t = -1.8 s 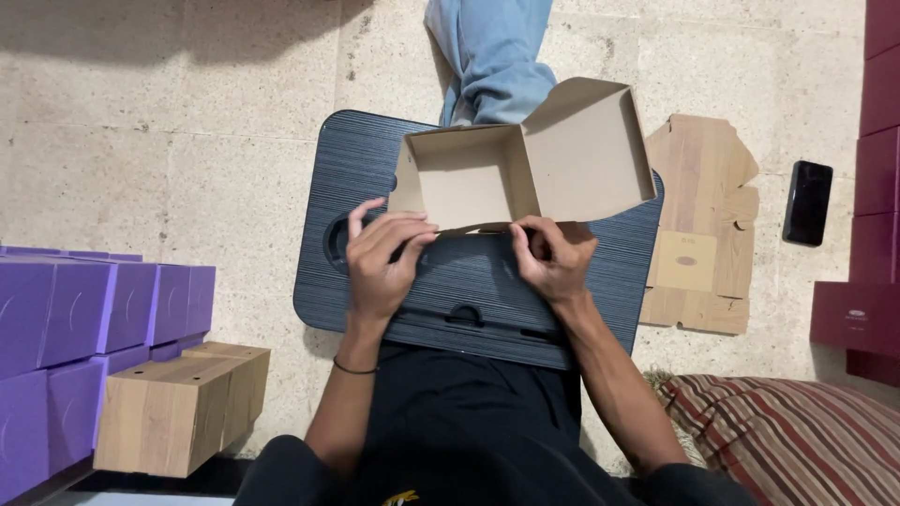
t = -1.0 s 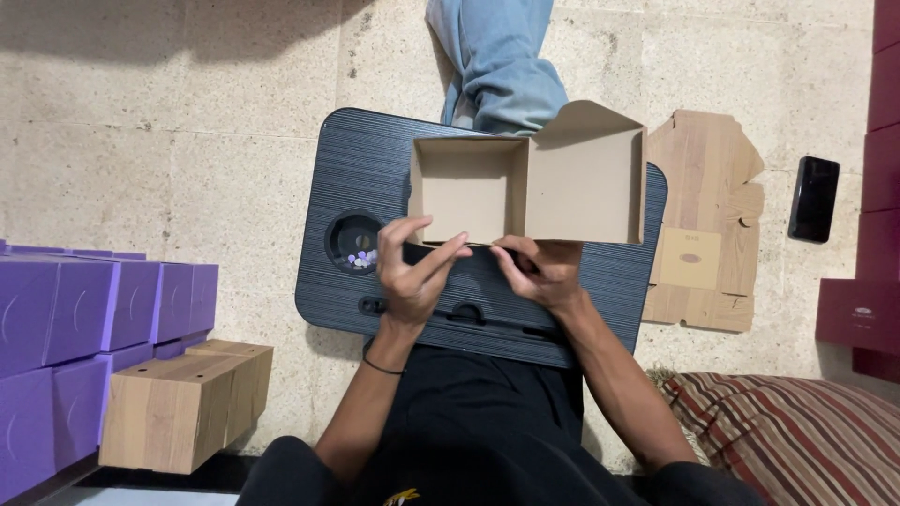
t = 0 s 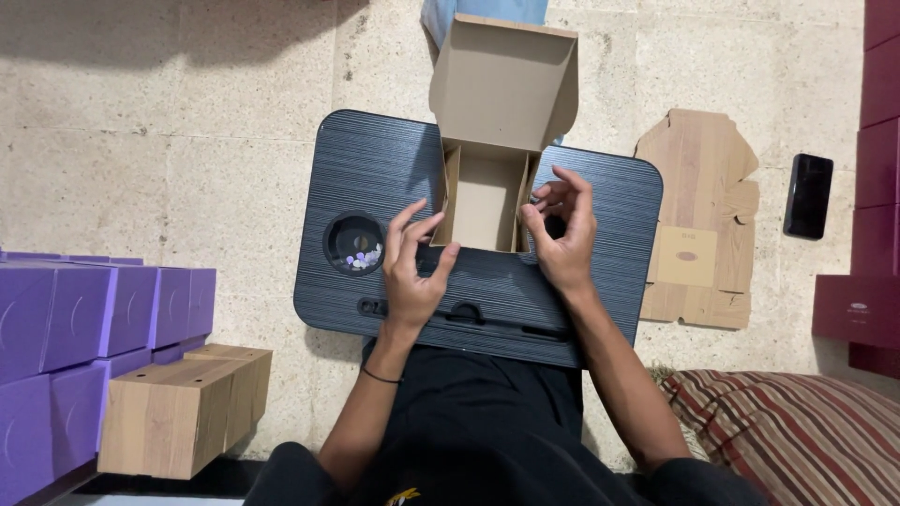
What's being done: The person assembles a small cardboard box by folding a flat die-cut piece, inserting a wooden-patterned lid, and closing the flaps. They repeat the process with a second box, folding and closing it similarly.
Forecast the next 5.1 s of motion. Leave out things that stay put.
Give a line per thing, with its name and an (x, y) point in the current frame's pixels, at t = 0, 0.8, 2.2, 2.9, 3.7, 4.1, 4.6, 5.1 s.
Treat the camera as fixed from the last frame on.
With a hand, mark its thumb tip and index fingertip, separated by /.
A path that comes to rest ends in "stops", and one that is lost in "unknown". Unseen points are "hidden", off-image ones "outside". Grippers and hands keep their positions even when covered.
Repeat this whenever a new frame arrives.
wood-patterned cardboard box: (489, 176) (489, 177) (492, 179) (499, 168) (504, 180) (509, 189) stops
left hand: (458, 242)/(441, 213) (460, 242)/(441, 215) (446, 193)/(435, 181) (449, 59)/(450, 53) (462, 170)/(463, 119) (458, 190)/(459, 138) (458, 193)/(460, 141) (464, 184)/(459, 143)
right hand: (524, 205)/(556, 169) (535, 202)/(543, 178) (536, 202)/(545, 182) (608, 61)/(573, 64) (589, 145)/(579, 117) (574, 170)/(571, 132) (575, 179)/(572, 139) (571, 185)/(570, 149)

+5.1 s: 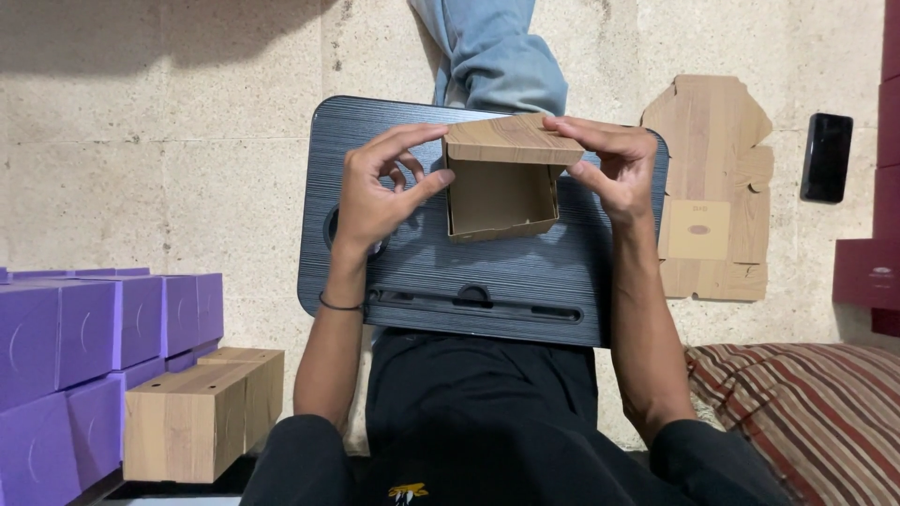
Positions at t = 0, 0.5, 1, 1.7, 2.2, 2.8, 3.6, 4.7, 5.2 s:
wood-patterned cardboard box: (503, 176) (507, 175) (511, 175) (513, 176) (518, 178) (521, 178) (517, 175) (487, 165) (481, 175)
left hand: (450, 172)/(442, 130) (453, 185)/(445, 142) (457, 184)/(445, 143) (454, 190)/(446, 149) (451, 187)/(450, 146) (454, 192)/(451, 151) (451, 199)/(453, 164) (433, 199)/(432, 169) (430, 199)/(422, 159)
right hand: (563, 165)/(560, 127) (565, 167)/(562, 128) (562, 168)/(561, 130) (563, 170)/(560, 133) (565, 171)/(560, 135) (565, 172)/(560, 136) (558, 177)/(558, 142) (529, 189)/(530, 152) (516, 216)/(530, 110)

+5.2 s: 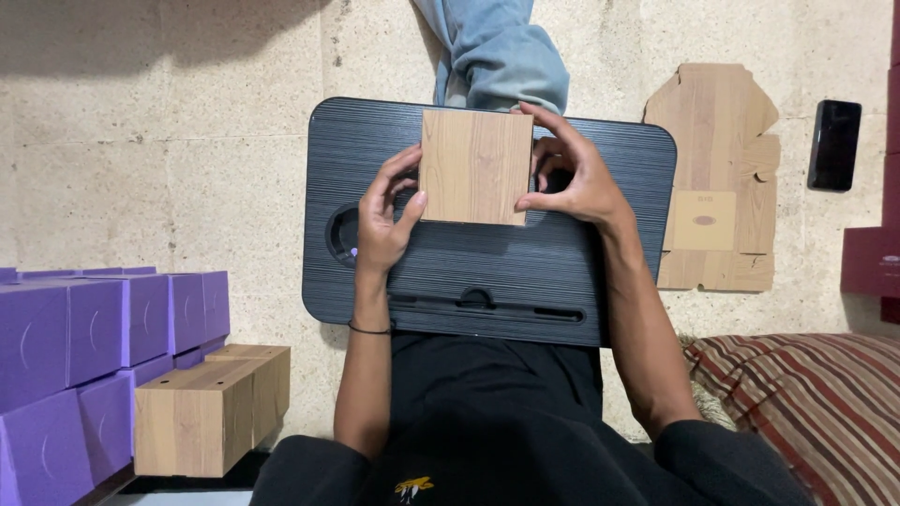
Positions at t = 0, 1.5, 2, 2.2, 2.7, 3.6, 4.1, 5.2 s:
wood-patterned cardboard box: (475, 167) (477, 220) (460, 196) (441, 233) (391, 244) (103, 430) stops
black lap desk: (485, 231) (485, 231) (485, 231) (485, 231) (485, 231) (485, 231) (485, 231) (464, 204)
left hand: (426, 193)/(418, 152) (458, 172)/(456, 162) (417, 201)/(387, 167) (487, 292)/(430, 208) (440, 293)/(418, 177) (212, 342)/(113, 339) (264, 310)/(212, 310) (334, 190)/(292, 180)
right hand: (513, 209)/(525, 101) (494, 164)/(503, 168) (514, 142)/(528, 170) (498, 173)/(521, 209) (547, 137)/(533, 174) (537, 132)/(524, 167) (533, 130)/(523, 169) (667, 262)/(685, 279)

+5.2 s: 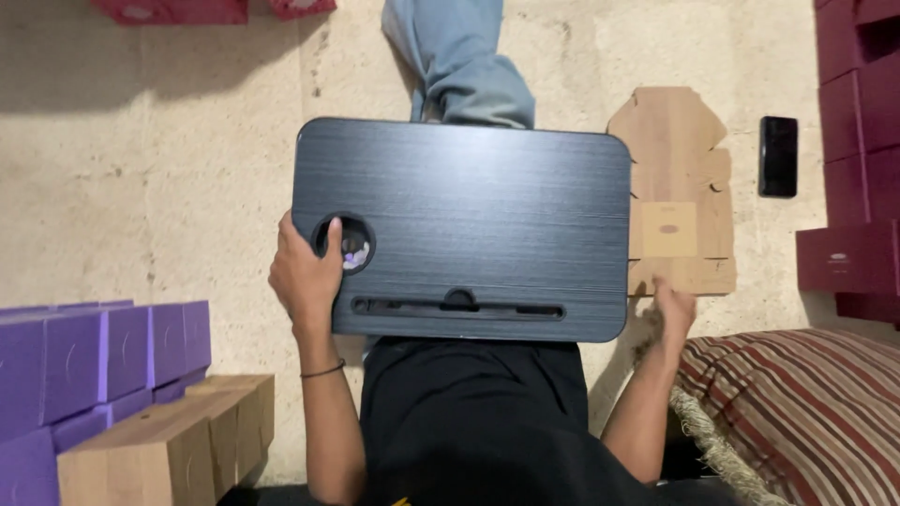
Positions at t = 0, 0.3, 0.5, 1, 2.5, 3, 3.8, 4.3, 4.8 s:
flat die-cut cardboard sheet: (675, 194) (677, 197) (678, 197) (678, 203) (687, 208) (720, 215) (498, 215) (474, 247) (428, 244)
left hand: (335, 221)/(293, 213) (336, 225)/(294, 219) (336, 225)/(294, 219) (335, 229)/(294, 219) (345, 227)/(301, 216) (342, 234)/(293, 220) (387, 305)/(398, 250) (404, 271)/(374, 226) (313, 257)/(305, 276)
right hand: (649, 276)/(667, 292) (636, 277)/(651, 298) (642, 281)/(653, 299) (653, 282)/(658, 301) (677, 289)/(682, 290) (737, 275)/(728, 301) (469, 302)/(462, 298) (407, 328)/(389, 281) (447, 292)/(450, 238)

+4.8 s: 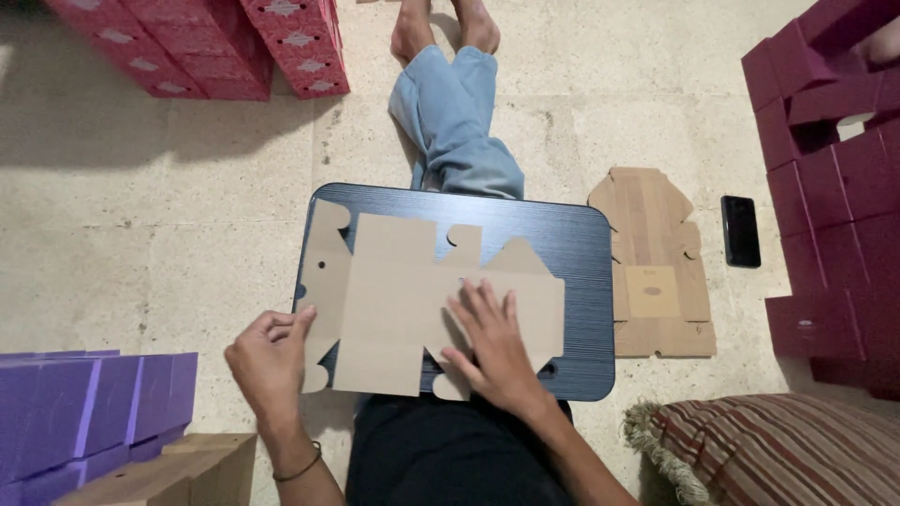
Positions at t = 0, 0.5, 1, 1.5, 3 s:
flat die-cut cardboard sheet: (429, 302) (403, 297) stops
left hand: (313, 311)/(303, 330) (397, 301)/(387, 279) (490, 329)/(493, 286) (497, 325)/(494, 291) (499, 323)/(495, 288)
right hand: (441, 349)/(446, 297) (498, 312)/(551, 279) (488, 314)/(506, 274) (474, 246)/(499, 200) (459, 242)/(465, 204)

